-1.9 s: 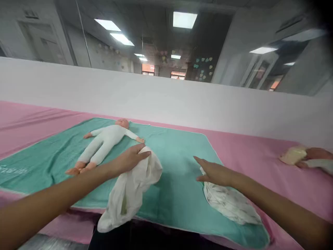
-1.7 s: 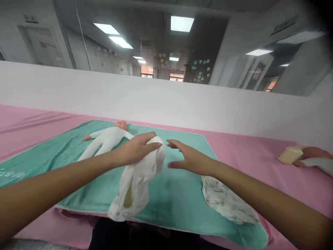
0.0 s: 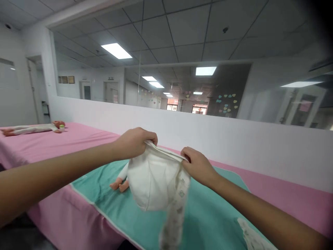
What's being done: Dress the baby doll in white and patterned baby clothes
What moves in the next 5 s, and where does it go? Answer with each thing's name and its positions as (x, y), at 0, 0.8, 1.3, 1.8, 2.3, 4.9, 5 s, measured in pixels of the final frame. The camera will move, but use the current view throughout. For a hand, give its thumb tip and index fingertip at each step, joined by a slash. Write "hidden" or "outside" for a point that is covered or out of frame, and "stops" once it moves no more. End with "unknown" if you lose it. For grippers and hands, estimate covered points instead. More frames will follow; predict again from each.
white patterned baby shirt: (158, 179) (157, 185) (163, 185) (170, 192) (181, 196) (177, 231) (179, 238)
left hand: (143, 142)/(156, 146) (150, 160)/(153, 156) (166, 156)/(167, 156) (167, 153)/(166, 153) (166, 160)/(170, 160) (183, 183)/(188, 190) (189, 187)/(196, 194)
right hand: (186, 162)/(185, 161) (159, 159)/(158, 159) (179, 161)/(176, 160) (198, 170)/(189, 165) (216, 186)/(206, 186) (197, 222)/(198, 198) (193, 213)/(194, 201)

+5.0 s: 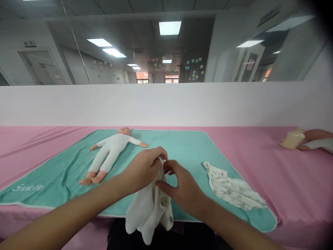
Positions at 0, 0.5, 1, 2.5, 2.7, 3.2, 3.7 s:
white patterned baby shirt: (150, 207) (169, 199) (175, 195) (170, 176) (169, 158) (169, 153) (168, 151)
left hand: (156, 158)/(164, 162) (156, 169)/(164, 167) (176, 152)/(179, 158) (153, 152)/(148, 157) (158, 141)/(154, 142) (158, 141)/(156, 144) (146, 139)/(145, 143)
right hand: (163, 180)/(164, 168) (180, 169)/(178, 168) (190, 166)/(184, 165) (190, 155)/(194, 161) (181, 140)/(184, 145) (183, 136)/(184, 140) (192, 142)/(191, 141)

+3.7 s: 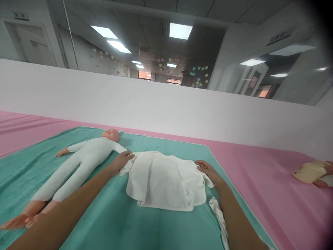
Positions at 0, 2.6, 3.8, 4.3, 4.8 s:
white patterned baby shirt: (164, 181) (165, 186) (148, 172) (144, 182) (148, 187)
baby doll with white cloth body: (88, 156) (81, 156) hidden (167, 190) (179, 185)
right hand: (197, 166)/(195, 163) (93, 159)/(98, 151) unknown

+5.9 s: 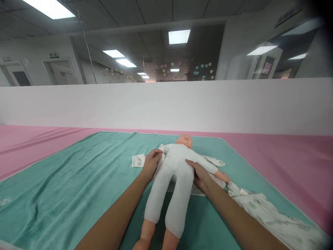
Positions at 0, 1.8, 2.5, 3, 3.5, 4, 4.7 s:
white patterned baby shirt: (159, 158) (161, 157) (161, 157) (164, 166) (166, 166) (166, 171) (159, 175)
baby doll with white cloth body: (177, 167) (175, 173) (175, 175) (173, 171) (173, 172) (173, 176) (167, 179)
left hand: (162, 154)/(162, 154) (168, 172)/(172, 171) (190, 160)/(189, 156) (146, 163)/(145, 156) (140, 161)/(141, 154) (143, 160)/(144, 161) (142, 157)/(144, 157)
right hand: (187, 160)/(185, 158) (183, 161)/(181, 160) (185, 159)/(181, 159) (187, 159)/(182, 159) (181, 164)/(183, 157) (181, 168)/(179, 159) (176, 169)/(174, 162)

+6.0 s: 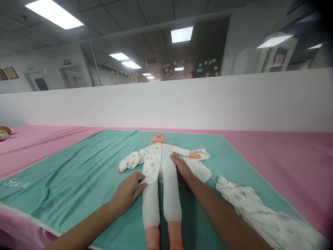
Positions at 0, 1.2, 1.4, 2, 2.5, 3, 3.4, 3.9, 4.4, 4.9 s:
white patterned baby shirt: (152, 162) (149, 163) (148, 163) (152, 163) (154, 157) (176, 173) (178, 165) (178, 174) (159, 161) (160, 152)
baby doll with white cloth body: (161, 168) (156, 169) (154, 169) (154, 170) (156, 163) (157, 174) (152, 158) (153, 163) (154, 169) (153, 175)
left hand: (144, 186)/(146, 182) (128, 164)/(130, 160) (127, 160)/(130, 155) (141, 152)/(146, 148) (189, 163)/(193, 158) (181, 155)/(183, 154) (180, 149)/(180, 149) unknown
right hand: (173, 157)/(172, 152) (166, 168)/(166, 158) (164, 169)/(165, 158) (193, 149)/(191, 157) (196, 155)/(199, 163) (193, 157)/(195, 160) (206, 146)/(209, 152) (191, 157)/(187, 148) (178, 169)/(168, 163) (167, 180)/(170, 171)

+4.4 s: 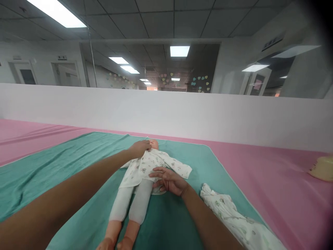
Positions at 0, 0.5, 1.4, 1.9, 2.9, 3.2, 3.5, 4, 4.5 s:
white patterned baby shirt: (147, 167) (149, 159) (147, 169) (147, 171) (147, 171) (146, 167) (155, 164) (157, 165) (157, 166)
baby doll with white cloth body: (142, 175) (140, 181) (141, 179) (141, 179) (142, 177) (143, 175) (155, 172) stops
left hand: (146, 151)/(148, 153) (147, 180)/(153, 169) (132, 188)/(131, 193) (153, 161)/(157, 158) (135, 154)/(134, 162) (138, 156)/(138, 162) (146, 162)/(145, 159) (118, 157)/(117, 157) (117, 158)/(118, 156)
right hand: (163, 175)/(155, 170) (153, 186)/(157, 177) (159, 171)/(162, 181) (151, 194)/(154, 192) (166, 166)/(166, 174) (158, 168)/(159, 159) (165, 163)/(168, 155) (187, 164)/(186, 166) (193, 161)/(197, 162)

